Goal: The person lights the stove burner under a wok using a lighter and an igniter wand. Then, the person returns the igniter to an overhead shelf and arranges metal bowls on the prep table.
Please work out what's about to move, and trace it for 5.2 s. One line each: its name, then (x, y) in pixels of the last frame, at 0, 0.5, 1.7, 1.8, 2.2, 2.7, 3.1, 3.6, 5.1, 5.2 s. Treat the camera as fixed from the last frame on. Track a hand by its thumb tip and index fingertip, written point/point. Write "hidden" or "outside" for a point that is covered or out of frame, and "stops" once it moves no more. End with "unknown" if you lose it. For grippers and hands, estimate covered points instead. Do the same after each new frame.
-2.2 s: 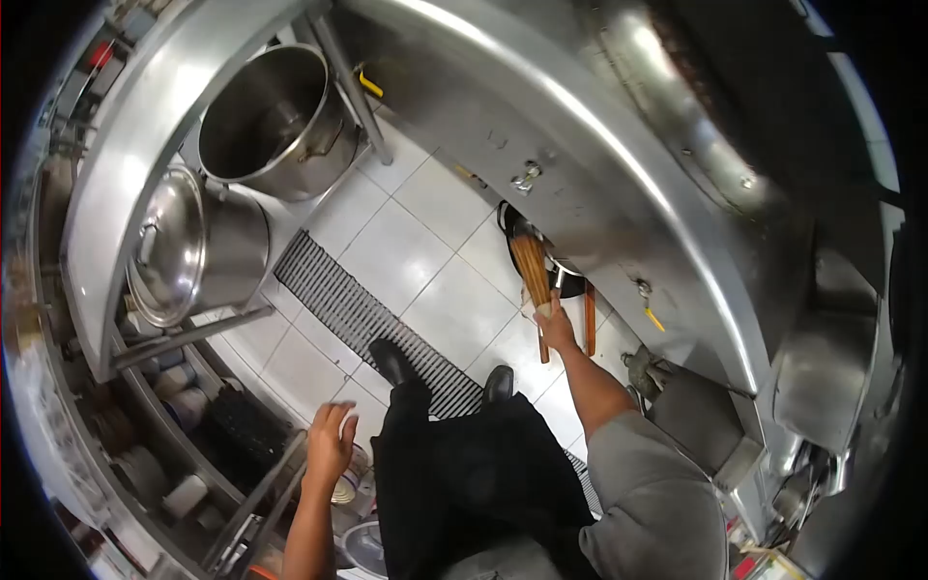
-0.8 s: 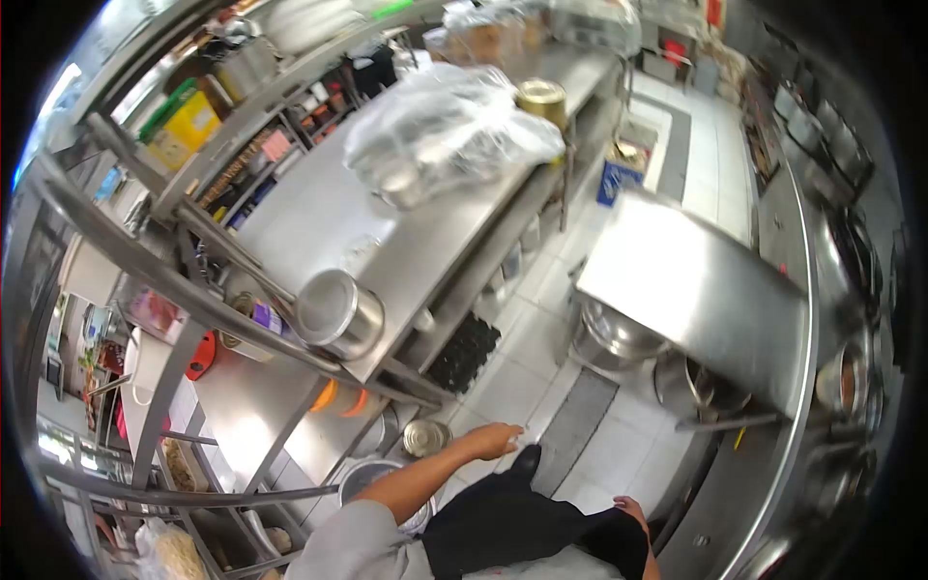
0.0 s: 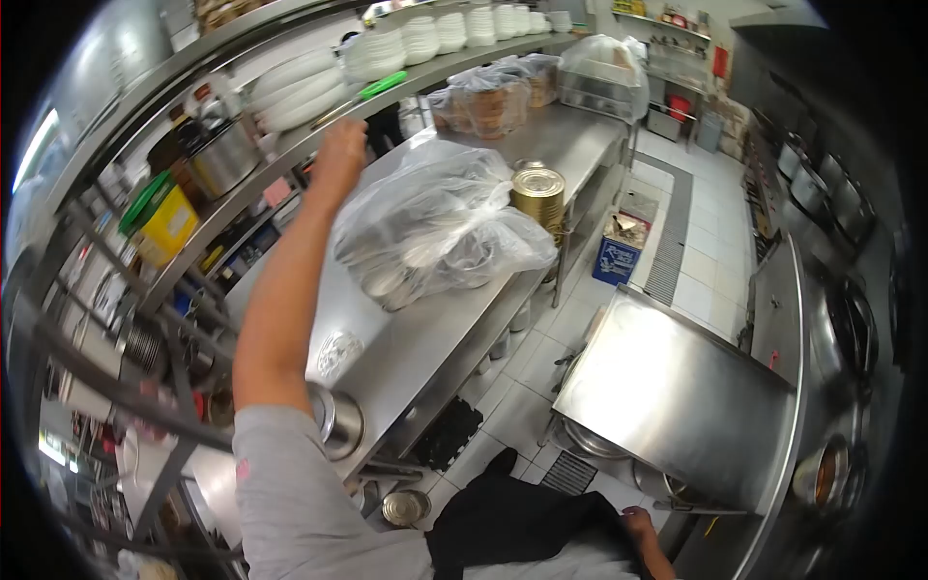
green-handled lighter wand: (377, 88) (376, 84) outside outside outside outside outside outside outside outside
left hand: (361, 140)/(364, 133) (355, 98)/(354, 93) outside (616, 572)/(622, 568) (656, 571)/(658, 567) (644, 567)/(643, 569) (644, 577)/(641, 579) outside outside outside
right hand: (624, 516)/(623, 510) (572, 559)/(566, 564) outside outside outside outside outside outside outside outside

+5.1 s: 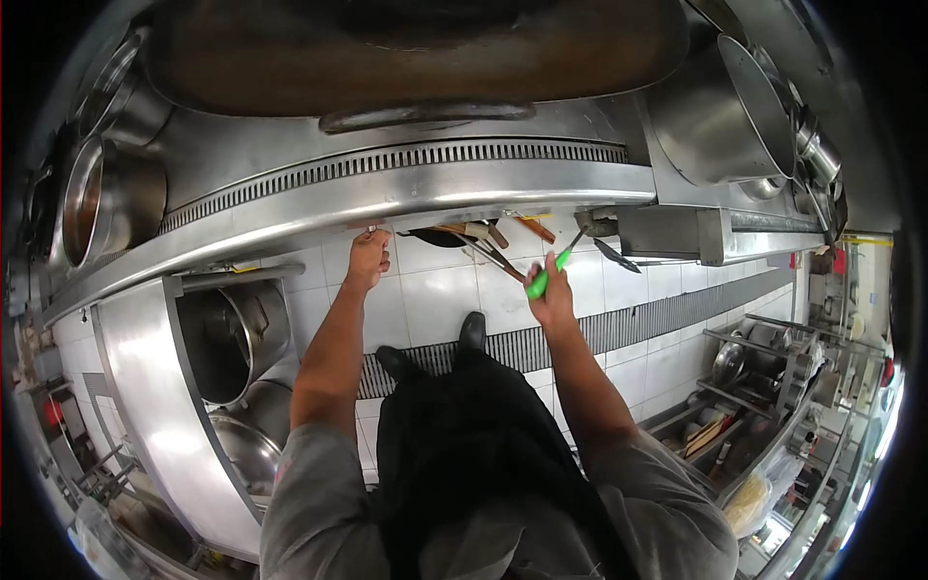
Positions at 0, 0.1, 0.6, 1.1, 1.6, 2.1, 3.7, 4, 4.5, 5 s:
green-handled lighter wand: (554, 268) (553, 245) (550, 238) (562, 368) (604, 269) (587, 35) (455, 15) (451, 17) stops
large black wok: (418, 43) (418, 43) (418, 43) (418, 43) outside hidden hidden hidden hidden hidden
left hand: (387, 234)/(382, 239) (388, 233)/(385, 239) (370, 260)/(355, 251) (489, 184)/(490, 96) unknown
right hand: (550, 254)/(547, 262) (548, 228)/(548, 235) (542, 219)/(541, 220) (555, 397)/(558, 375) (620, 336)/(621, 285) (635, 82)/(615, 41) (476, 19)/(473, 14) (473, 20)/(470, 14) stops

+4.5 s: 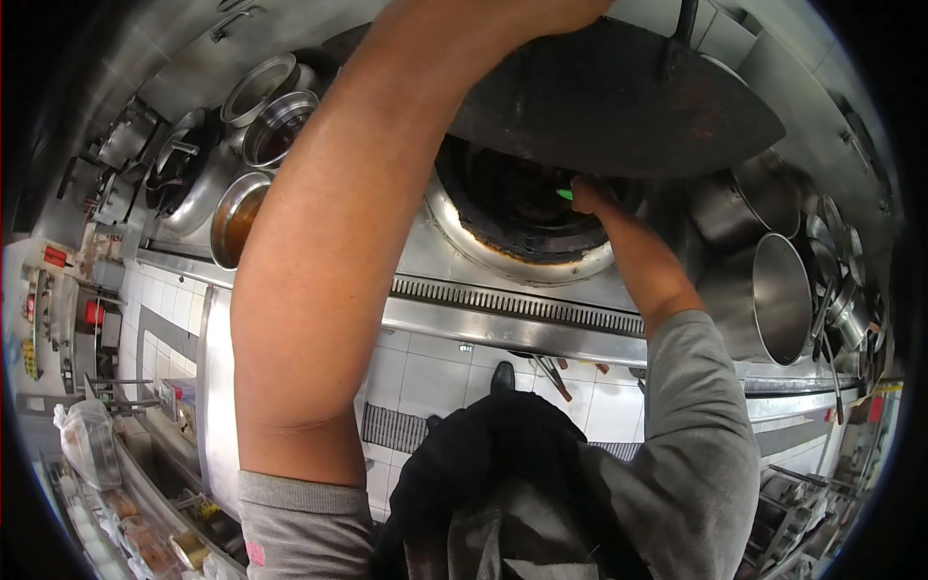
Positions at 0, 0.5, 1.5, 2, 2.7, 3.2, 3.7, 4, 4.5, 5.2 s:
green-handled lighter wand: (563, 193) (562, 194) (560, 194) (561, 194) (563, 195) (563, 195) (559, 190) (563, 194) (560, 197) (601, 460)
large black wok: (583, 99) (583, 99) (581, 99) (582, 99) (582, 100) (580, 98) (579, 100) (576, 99) (574, 106) (543, 327)

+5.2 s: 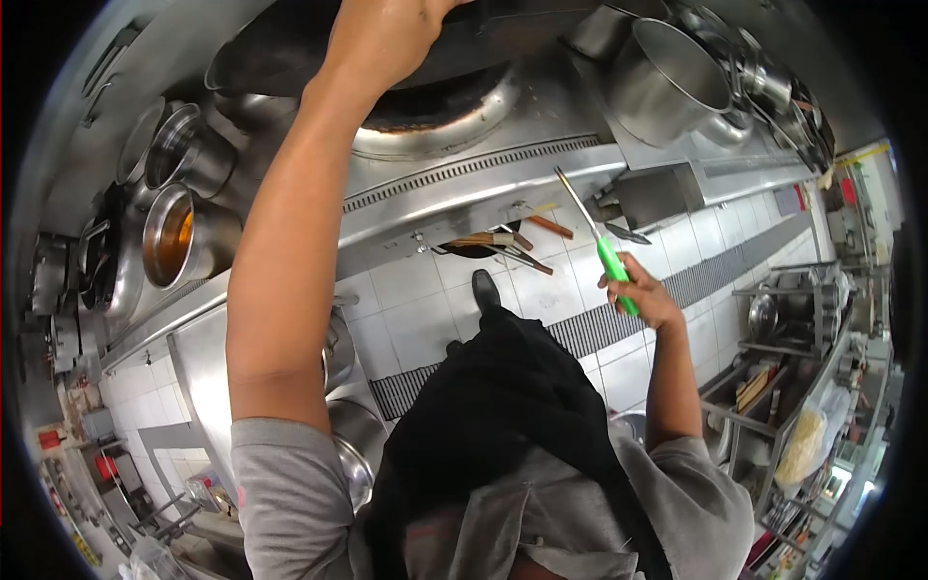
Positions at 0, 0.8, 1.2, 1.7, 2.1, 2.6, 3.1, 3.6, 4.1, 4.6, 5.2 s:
green-handled lighter wand: (606, 254) (707, 383) (708, 510) hidden hidden outside outside outside outside outside hidden
large black wok: (435, 36) (440, 17) stops
left hand: outside (531, 132)/(519, 112) (609, 374)/(621, 363) (554, 386)/(558, 382) (583, 400)/(581, 397) (599, 415)/(591, 416) (584, 429)/(580, 424) (564, 503)/(562, 498) (556, 475)/(557, 466) (573, 456)/(571, 452) (648, 393)/(648, 400)
right hand: (612, 283)/(606, 261) (702, 388)/(699, 387) (707, 512)/(701, 507) unknown

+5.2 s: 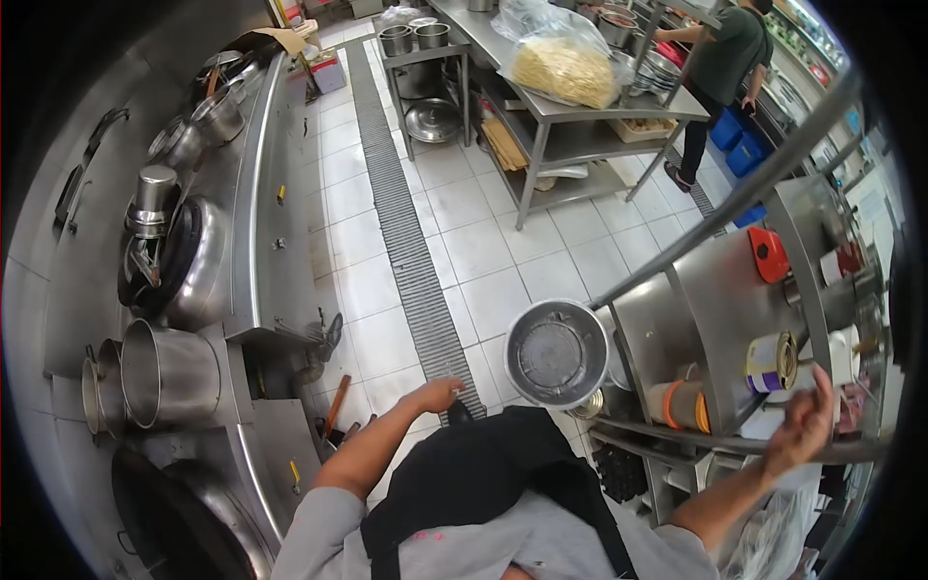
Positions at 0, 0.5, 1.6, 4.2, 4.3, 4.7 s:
left hand: (453, 393)/(465, 385) (353, 338)/(353, 330) (354, 137)/(357, 137) unknown
right hand: (820, 411)/(820, 368) (594, 113)/(599, 105) outside unknown

